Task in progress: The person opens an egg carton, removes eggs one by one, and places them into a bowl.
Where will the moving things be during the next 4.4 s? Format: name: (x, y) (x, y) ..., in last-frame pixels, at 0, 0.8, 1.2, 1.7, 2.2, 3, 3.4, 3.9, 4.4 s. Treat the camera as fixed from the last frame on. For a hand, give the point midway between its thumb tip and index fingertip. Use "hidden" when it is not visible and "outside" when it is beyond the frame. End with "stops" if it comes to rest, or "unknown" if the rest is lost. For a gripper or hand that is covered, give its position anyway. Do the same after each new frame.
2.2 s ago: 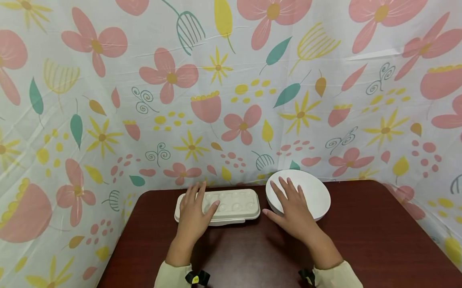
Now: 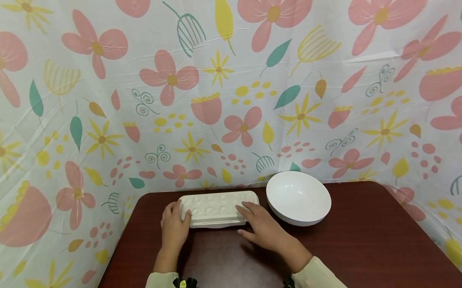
right hand: (246, 218) (240, 218) (238, 217) (233, 218) (225, 222) (225, 215) (223, 213) stops

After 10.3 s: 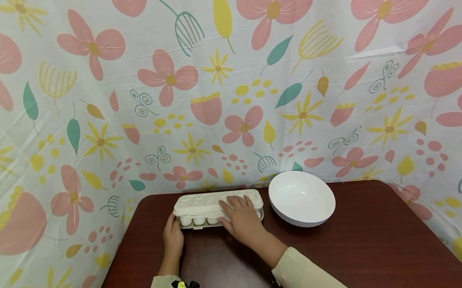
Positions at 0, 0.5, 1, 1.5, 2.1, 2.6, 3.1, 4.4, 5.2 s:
right hand: (227, 210) (231, 201) (234, 194) (236, 187) (237, 181) (238, 176) (239, 173) (242, 174) (244, 176)

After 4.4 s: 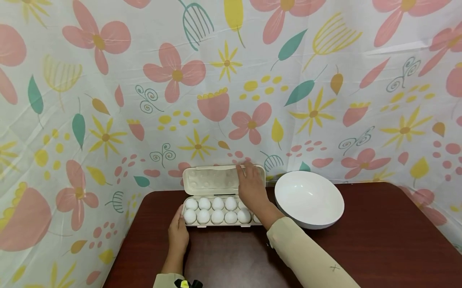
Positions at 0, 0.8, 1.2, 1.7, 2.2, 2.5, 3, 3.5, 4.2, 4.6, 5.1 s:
white egg: (190, 217) (190, 217) (190, 217) (190, 217) (190, 217) (189, 216) (190, 216) (190, 215) (191, 211) (202, 208) (219, 208)
left hand: (189, 210) (189, 211) (189, 210) (190, 210) (196, 209) (198, 211) (199, 213) (199, 213) (200, 208) (211, 205) (229, 204)
right hand: (248, 174) (250, 176) (251, 176) (251, 177) (250, 178) (255, 181) (260, 188) (262, 194) (262, 198) (259, 201) (252, 210)

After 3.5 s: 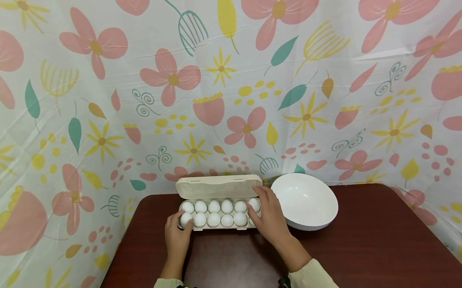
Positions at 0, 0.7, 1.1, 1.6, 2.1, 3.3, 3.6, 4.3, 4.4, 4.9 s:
white egg: (186, 218) (187, 213) (198, 210) (215, 210) (232, 215) (243, 216) (250, 211) (267, 200) (270, 199) (282, 194)
left hand: (195, 216) (196, 211) (207, 207) (225, 206) (244, 212) (247, 214) (242, 211) (216, 204) (213, 203) (206, 203)
right hand: (258, 196) (258, 200) (254, 203) (247, 211) (247, 217) (251, 218) (258, 213) (274, 201) (278, 199) (290, 193)

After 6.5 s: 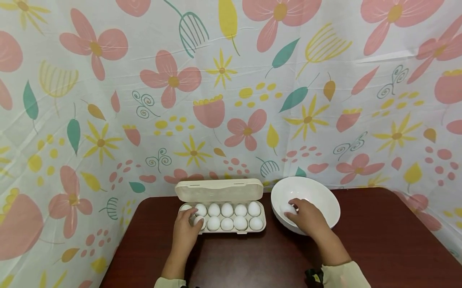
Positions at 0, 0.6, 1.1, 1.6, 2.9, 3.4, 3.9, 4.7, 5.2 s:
white egg: (288, 210) (287, 212) (287, 213) (290, 212) (292, 210) (296, 206) stops
white egg: (200, 222) (200, 222) (200, 221) (200, 221) (200, 220) (199, 215) (205, 214) (223, 219) (231, 224)
left hand: (208, 215) (210, 220) (210, 220) (210, 219) (209, 218) (209, 211) (215, 211) (234, 216) (242, 221)
right hand: (295, 209) (293, 212) (293, 213) (296, 213) (299, 210) (295, 198) (282, 197) (260, 212) (253, 220)

